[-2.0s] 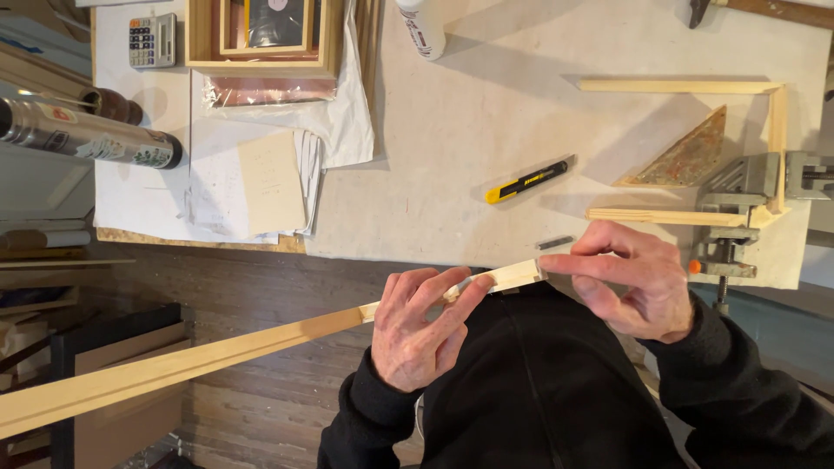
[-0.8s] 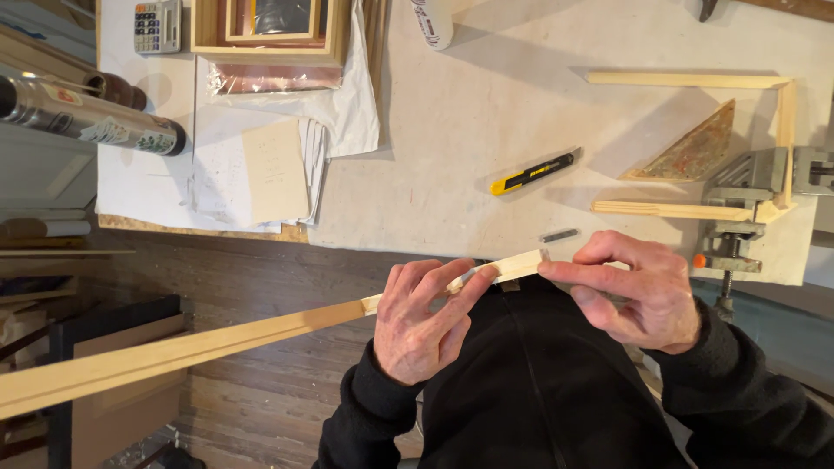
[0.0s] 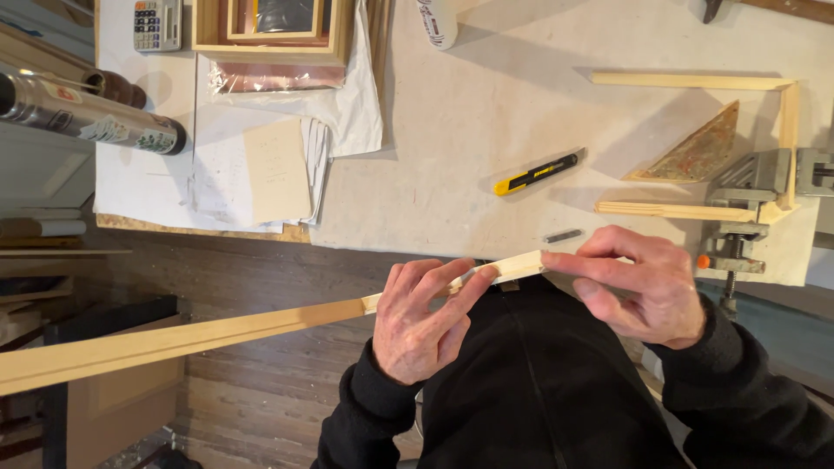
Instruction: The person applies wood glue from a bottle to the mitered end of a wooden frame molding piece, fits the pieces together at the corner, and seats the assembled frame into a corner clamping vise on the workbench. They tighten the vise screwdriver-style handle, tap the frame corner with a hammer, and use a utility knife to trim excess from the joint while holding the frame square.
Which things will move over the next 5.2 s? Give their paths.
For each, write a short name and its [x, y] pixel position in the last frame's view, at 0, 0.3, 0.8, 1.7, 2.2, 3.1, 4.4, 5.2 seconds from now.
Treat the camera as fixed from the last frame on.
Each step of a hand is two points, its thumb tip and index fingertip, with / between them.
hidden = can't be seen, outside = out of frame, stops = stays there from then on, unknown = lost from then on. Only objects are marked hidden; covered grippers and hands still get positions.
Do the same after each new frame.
L-shaped wooden frame half: [341, 310] [341, 312] [339, 310] [337, 295] [391, 271] [615, 163] [582, 180] [580, 176]
left hand: [457, 308]/[487, 270] [457, 309]/[487, 271] [455, 309]/[488, 270] [436, 291]/[467, 258] [479, 281]/[528, 259] [628, 105]/[628, 75] [560, 200]/[551, 184] [580, 188]/[571, 170]
right hand: [582, 271]/[561, 254] [586, 273]/[563, 255] [582, 283]/[555, 264] [564, 320]/[549, 310] [607, 327]/[615, 301] [805, 226]/[814, 179] [744, 223]/[734, 183] [802, 245]/[787, 207]

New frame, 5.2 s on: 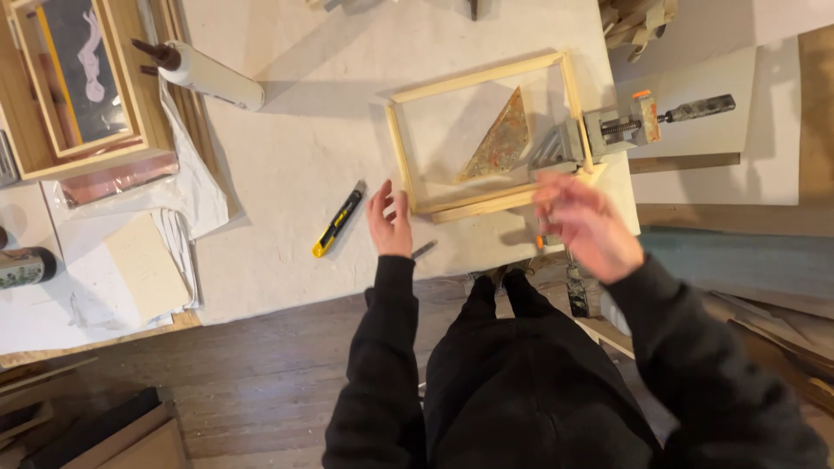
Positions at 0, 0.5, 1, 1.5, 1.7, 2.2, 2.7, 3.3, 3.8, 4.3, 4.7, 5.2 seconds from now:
L-shaped wooden frame half: [521, 66] [521, 66] [521, 66] [521, 66] [521, 66] [527, 67] [528, 62] [536, 55] [529, 54] stops
rusty triangular metal plate: [503, 142] [503, 142] [503, 142] [503, 142] [503, 142] [521, 143] [565, 139] [571, 147] [557, 153] [549, 163] [550, 168] [556, 159]
short wooden molding strip: [502, 205] [502, 205] [502, 205] [502, 205] [502, 205] [502, 205] [502, 205] [502, 205] [519, 204] [515, 205] [537, 199] [536, 196]
left hand: [406, 200]/[397, 184] [449, 261]/[491, 155] [560, 248]/[600, 133] [534, 195]/[530, 144] [513, 170]/[498, 146] [502, 151]/[502, 123] [544, 147]/[547, 115] [548, 155]/[551, 122] [491, 227]/[498, 191] [480, 230]/[492, 198] [498, 229]/[520, 205] [536, 219]/[562, 196]
right hand: [549, 217]/[534, 184] [507, 333]/[513, 239] [623, 373]/[610, 257] [669, 298]/[641, 254] [654, 169]/[657, 135] [585, 114]/[595, 85] [589, 112]/[594, 82] [600, 100]/[602, 73] [561, 176]/[547, 134] [558, 182]/[543, 148] [565, 162]/[539, 152] [567, 155]/[545, 143]

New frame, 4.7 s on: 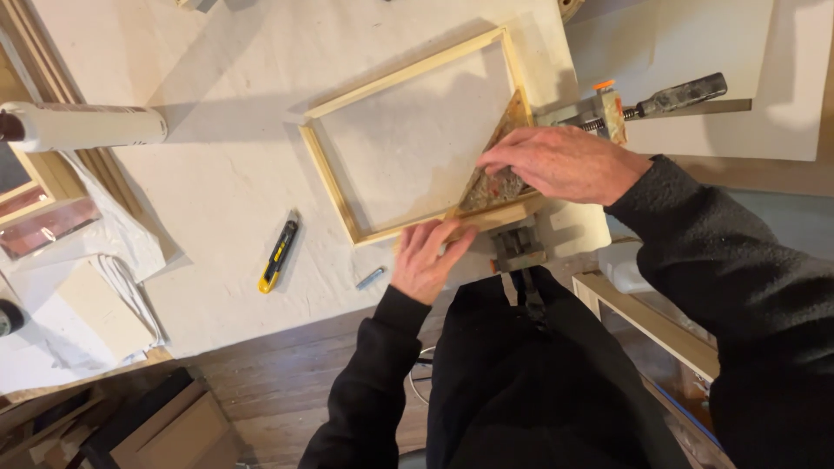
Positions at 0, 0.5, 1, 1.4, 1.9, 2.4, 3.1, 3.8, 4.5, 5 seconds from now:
L-shaped wooden frame half: [343, 214] [345, 211] [343, 215] [346, 213] [349, 214] [347, 207] [345, 214] [350, 209] [347, 197] [346, 196]
rusty triangular metal plate: [499, 182] [504, 173] [512, 154] [513, 148] [517, 148] [515, 143] [509, 146] [521, 119] [511, 116] [509, 113]
short wooden molding strip: [487, 219] [485, 214] [492, 210] [496, 207] [496, 211] [496, 205] [494, 208] [464, 225] [454, 221] [454, 221]
left hand: [449, 253]/[468, 228] [491, 236]/[517, 210] [499, 231]/[526, 206] [508, 229]/[526, 210] [511, 232]/[525, 213] [510, 226]/[524, 208] [506, 221]/[520, 206] [544, 208]/[549, 158] [540, 204]/[545, 156] [538, 201]/[540, 156]
right hand: [517, 174]/[486, 162] [518, 166]/[491, 152] [562, 197]/[546, 184] [542, 317]/[553, 299] [549, 320]/[549, 303] [556, 311]/[543, 309] [558, 302]/[529, 312] [542, 25]/outside [524, 19]/outside [620, 75]/[604, 14]

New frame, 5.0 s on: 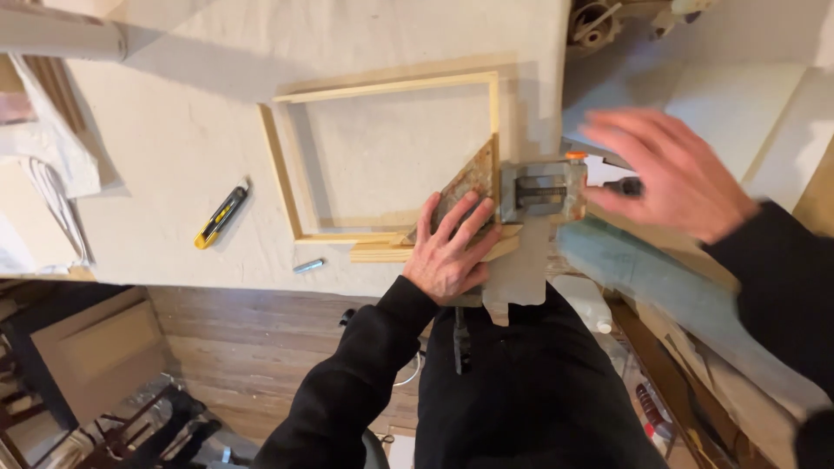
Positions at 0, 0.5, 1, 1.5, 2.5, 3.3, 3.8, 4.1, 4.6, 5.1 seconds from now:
L-shaped wooden frame half: [289, 207] [285, 209] [289, 213] [291, 219] [288, 224] [268, 233] [277, 238] [284, 214] [290, 211] [295, 211]
rusty triangular metal plate: [474, 180] [476, 180] [477, 184] [475, 188] [469, 193] [470, 185] [464, 224] stops
black clamp screw handle: [631, 188] [639, 185] [647, 194] [642, 198] [614, 205] [636, 203] stops
short wooden molding strip: [401, 253] [401, 253] [401, 253] [401, 253] [401, 253] [401, 253] [401, 253] [432, 262] [420, 266] [419, 267]
left hand: [480, 267]/[493, 229] [483, 269]/[499, 230] [481, 266]/[498, 231] [480, 266]/[498, 233] [473, 272]/[495, 243] [468, 279]/[488, 247] [433, 265]/[454, 228] [373, 256]/[388, 243] [378, 257]/[392, 246] [381, 256]/[394, 246]
right hand: [587, 185]/[591, 121] [643, 193]/[633, 190] [641, 193]/[631, 184] [641, 198]/[634, 184] [614, 217]/[634, 214] [453, 346]/[445, 346] [424, 301]/[489, 272] [433, 302]/[495, 275] [440, 302]/[482, 274] [441, 304]/[481, 277]

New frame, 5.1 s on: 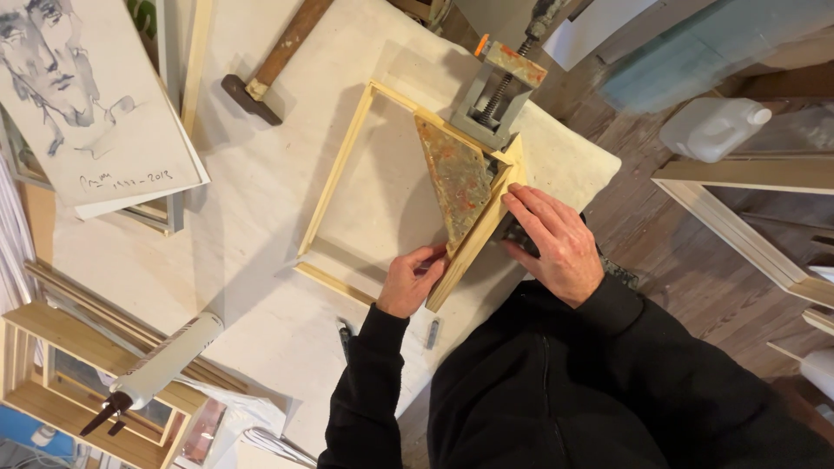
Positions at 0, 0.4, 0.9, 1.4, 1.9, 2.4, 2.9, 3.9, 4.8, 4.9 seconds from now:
L-shaped wooden frame half: [356, 294] [357, 292] [357, 290] [357, 289] [362, 292] [333, 277] [327, 277] [405, 318] [321, 271] [330, 280]
rusty triangular metal plate: [457, 176] [457, 176] [457, 176] [457, 176] [457, 176] [448, 161] [452, 165] [453, 159] stops
short wooden molding strip: [474, 240] [476, 240] [473, 240] [474, 240] [487, 229] [499, 225] [497, 238] [495, 237] [497, 241] [519, 211]
left hand: [443, 262]/[446, 246] [444, 261]/[447, 245] [444, 261]/[448, 246] [443, 260]/[447, 246] [450, 241]/[451, 213] [488, 238]/[506, 183] [490, 239]/[506, 185] [489, 237]/[508, 187] [492, 231]/[506, 185] [501, 215]/[510, 179]
right hand: [510, 246]/[508, 195] [511, 247]/[511, 196] [513, 186]/[533, 157] [514, 171]/[526, 164] [512, 177]/[525, 168] [523, 165]/[527, 168] [544, 194]/[530, 190] [597, 268]/[580, 291] [570, 288]/[586, 292] [562, 290]/[574, 283]

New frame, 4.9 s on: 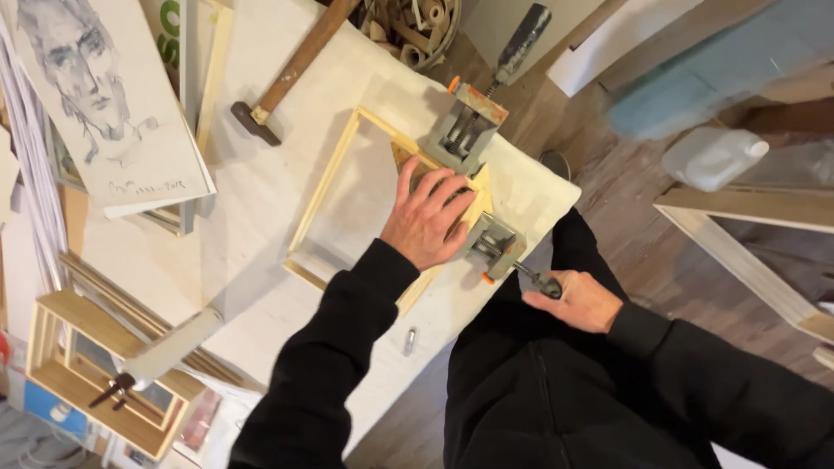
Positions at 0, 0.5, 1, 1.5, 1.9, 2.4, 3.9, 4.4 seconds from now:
L-shaped wooden frame half: [310, 278] [338, 314] stops
rusty triangular metal plate: [414, 167] [366, 309] stops
black clamp screw handle: [547, 285] [537, 286] [507, 320] [458, 375] stops
short wooden molding strip: [470, 216] [392, 323] stops
small strip of metal brad nails: [409, 341] [409, 341] [409, 341] [409, 341] [425, 326] [467, 367] [501, 367] [501, 364]
left hand: [467, 223]/[474, 190] [459, 167]/[454, 143] [598, 296]/[541, 247] [411, 323]/[392, 322] [430, 320]/[420, 314] [478, 358]/[479, 347] [502, 376]/[501, 370] [502, 371]/[503, 364]
right hand: [532, 296]/[546, 291] [541, 306]/[544, 271] [645, 306]/[533, 325] [533, 333]/[525, 329] [472, 345]/[453, 332] [488, 359]/[467, 359] [522, 346]/[508, 338] [516, 344]/[505, 334]

